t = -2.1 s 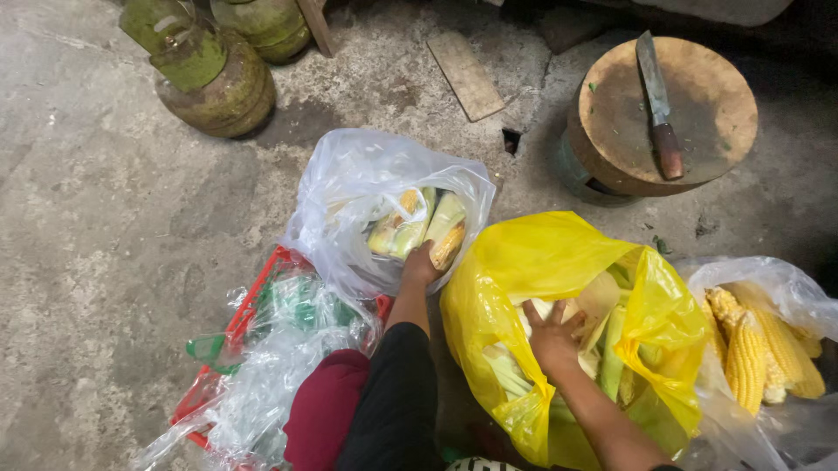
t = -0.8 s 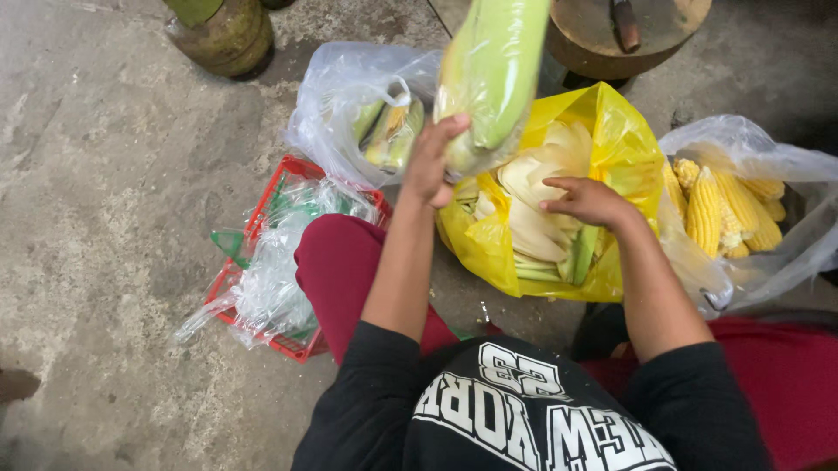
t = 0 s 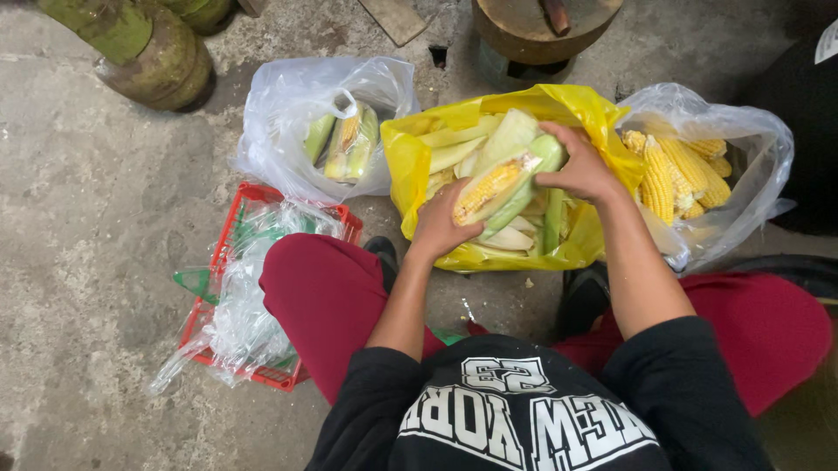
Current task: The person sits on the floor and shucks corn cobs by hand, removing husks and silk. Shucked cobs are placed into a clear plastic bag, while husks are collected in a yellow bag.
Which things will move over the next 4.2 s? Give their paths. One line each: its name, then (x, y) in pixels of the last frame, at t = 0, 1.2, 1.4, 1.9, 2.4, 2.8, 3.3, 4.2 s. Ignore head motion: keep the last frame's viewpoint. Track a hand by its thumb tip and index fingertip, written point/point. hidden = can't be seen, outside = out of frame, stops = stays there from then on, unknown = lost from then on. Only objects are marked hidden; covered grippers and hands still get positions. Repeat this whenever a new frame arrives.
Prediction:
corn cob with exposed yellow kernels: (491, 187) (503, 171) (499, 165) (491, 186) (531, 193) (520, 197) (521, 181) (504, 174)
corn cob in green husk: (524, 183) (520, 155) (522, 150) (504, 180) (561, 178) (555, 179) (565, 159) (532, 160)
corn cob in pale husk: (511, 141) (482, 166) (481, 165) (469, 172) (524, 178) (514, 181) (526, 161) (498, 154)
clear plastic wrap: (504, 181) (504, 163) (500, 160) (488, 186) (517, 206) (507, 212) (508, 201) (504, 194)
left hand: (482, 225)/(467, 179) (500, 178)/(470, 130) (497, 171)/(488, 146) (443, 155)/(453, 153) (469, 174)/(468, 177) (462, 179)/(467, 182) (477, 188)/(481, 191) (513, 193)/(488, 181)
right hand: (540, 181)/(543, 125) (502, 162)/(509, 133) (503, 159)/(539, 123) (493, 181)/(505, 159) (573, 165)/(582, 154) (500, 202)/(539, 162) (510, 168)/(548, 149) (529, 192)/(542, 134)

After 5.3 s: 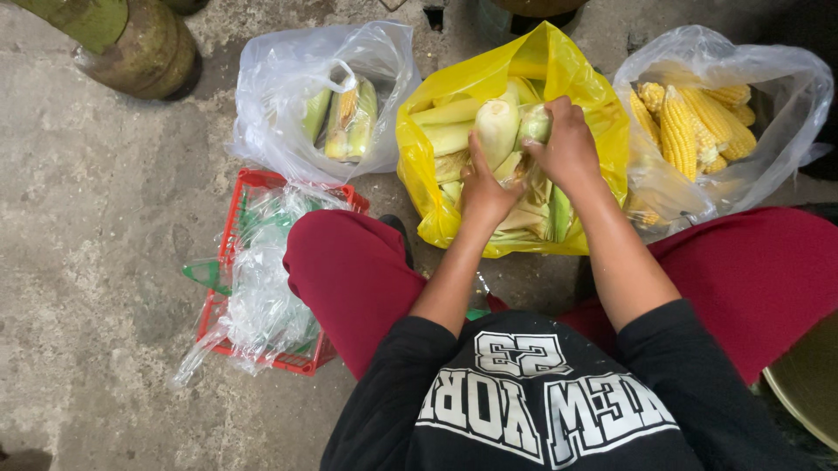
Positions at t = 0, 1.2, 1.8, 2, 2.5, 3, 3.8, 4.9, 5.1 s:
corn cob with exposed yellow kernels: (504, 147) (496, 157) (480, 151) (473, 150) (463, 158) hidden hidden (473, 204) (473, 204)
corn cob in green husk: (534, 127) (515, 115) (469, 117) (463, 114) (448, 132) (431, 144) (444, 141) stops
corn cob in pale husk: (495, 128) (471, 115) (498, 95) (495, 97) (456, 140) (411, 190) stops
clear plastic wrap: (511, 170) (498, 170) (479, 154) (479, 152) (462, 157) (463, 186) (472, 195) (495, 150) (477, 107)
left hand: (525, 184)/(464, 133) (506, 194)/(467, 151) (450, 140)/(481, 147) (475, 147)/(454, 147) (456, 162)/(462, 141) (460, 184)/(454, 168) (474, 175)/(478, 169) (479, 152)/(467, 101) (456, 114)/(461, 115)
right hand: (524, 143)/(550, 108) (528, 179)/(532, 155) (508, 137)/(527, 90) (495, 153)/(507, 107) (468, 182)/(482, 127) (458, 199)/(458, 149) (432, 206)/(430, 180) (485, 150)/(477, 133) (487, 146)/(501, 113)

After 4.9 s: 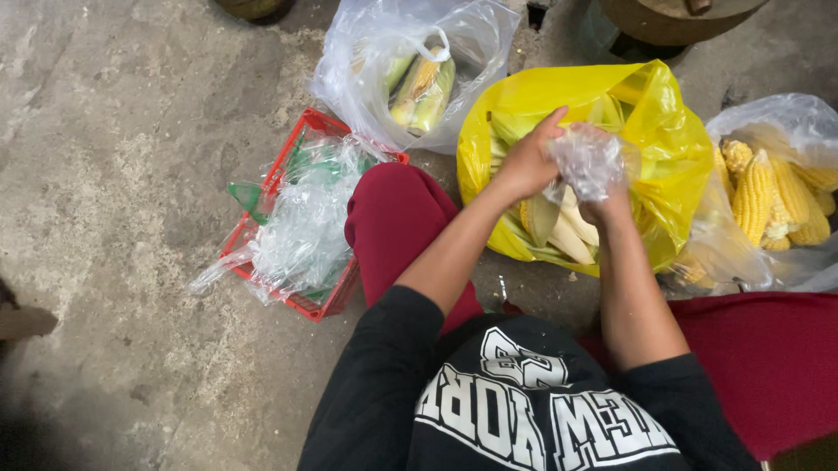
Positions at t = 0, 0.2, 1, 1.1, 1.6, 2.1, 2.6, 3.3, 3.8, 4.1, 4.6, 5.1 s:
corn cob with exposed yellow kernels: (540, 216) (540, 216) (546, 194) (547, 191) (551, 198) (564, 213) (555, 205) (605, 164) (599, 125) (567, 133) (608, 146) (606, 153)
clear plastic wrap: (588, 161) (576, 116) (294, 121) (300, 201) (320, 236) stops
left hand: (561, 161)/(566, 108) (544, 119)/(547, 122) (266, 156)/(249, 137) (288, 221)/(256, 194) (255, 260)/(196, 240) (348, 253)/(327, 245) (281, 179)/(252, 172) (559, 199)/(579, 123) (593, 140)/(584, 102) (554, 103)/(562, 90) (603, 123)/(605, 116) (598, 115)/(603, 130)
right hand: (566, 161)/(564, 142) (571, 158)/(595, 129) (527, 190)/(595, 147) (527, 189)/(594, 147) (524, 204)/(588, 153) (593, 185)/(600, 170) (571, 182)/(600, 173) (633, 153)/(633, 152) (617, 142)/(567, 150) (618, 131)/(612, 134) (623, 116)/(629, 120) (635, 118)/(636, 134)

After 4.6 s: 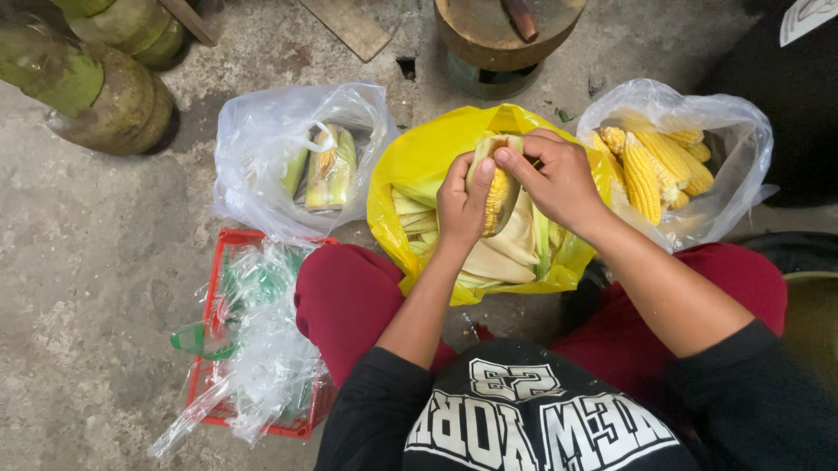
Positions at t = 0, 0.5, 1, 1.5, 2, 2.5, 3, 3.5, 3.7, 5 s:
corn cob with exposed yellow kernels: (495, 190) (497, 194) (493, 197) (502, 209) (493, 230) (525, 169) (528, 161) (511, 175) (495, 177) (415, 157)
left hand: (488, 163)/(490, 154) (482, 157)/(492, 166) (479, 158)/(487, 171) (491, 162)/(498, 174) (490, 180)/(508, 176) (483, 157)/(524, 161) (493, 190)/(531, 174) (518, 195)/(481, 158) (494, 177)/(467, 156) (383, 123)/(402, 126)
right hand: (500, 156)/(508, 155) (512, 151)/(520, 161) (502, 160)/(500, 158) (510, 159)/(501, 166) (499, 182)/(476, 170) (569, 109)/(553, 127) (624, 134)/(597, 145) (562, 151)/(551, 164) (524, 179)/(522, 183) (527, 247)/(532, 247)

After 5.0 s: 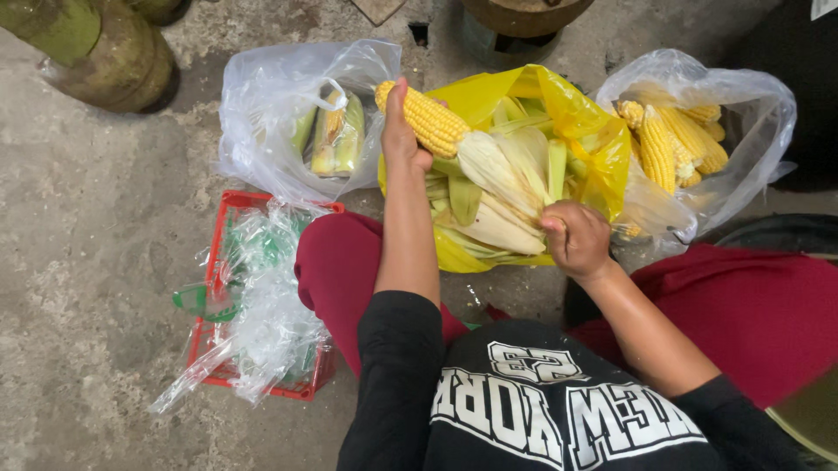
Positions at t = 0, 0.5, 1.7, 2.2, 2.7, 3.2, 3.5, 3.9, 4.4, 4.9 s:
corn cob with exposed yellow kernels: (426, 120) (462, 118) (470, 141) (446, 133) (421, 135) (443, 148) (481, 152) (520, 139) (521, 139) (509, 135)
left hand: (394, 82)/(413, 87) (493, 112)/(456, 95) (488, 125)/(440, 99) (454, 111)/(429, 97) (426, 114)/(398, 105) (461, 129)/(426, 102) (505, 141)/(469, 100) (541, 160)/(508, 87) (539, 148)/(503, 81) (528, 147)/(481, 82)
right hand: (540, 216)/(545, 217) (522, 211)/(530, 172) (479, 174)/(486, 156) (469, 181)/(475, 161) (467, 201)/(469, 189) (523, 112)/(534, 91) (550, 107)/(545, 95) (543, 126)/(543, 112) (539, 136)/(547, 127) (555, 132)/(555, 131)

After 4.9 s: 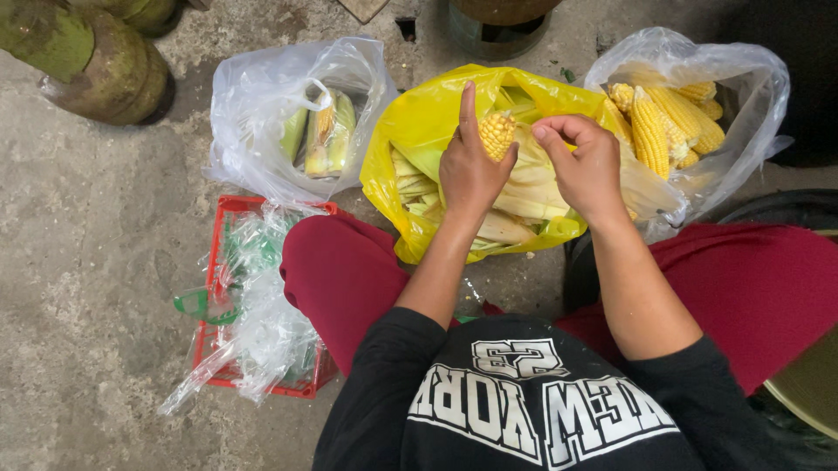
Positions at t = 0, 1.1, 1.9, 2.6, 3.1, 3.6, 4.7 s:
left hand: (516, 146)/(463, 85) (530, 161)/(484, 87) (524, 148)/(443, 87) (510, 151)/(458, 87) (525, 152)/(451, 87) (518, 156)/(457, 91) (516, 155)/(463, 89)
right hand: (541, 130)/(541, 130) (533, 138)/(538, 128) (553, 134)/(565, 132) (503, 159)/(518, 148) (513, 141)/(525, 128) (540, 120)/(542, 116) (540, 122)/(547, 122)

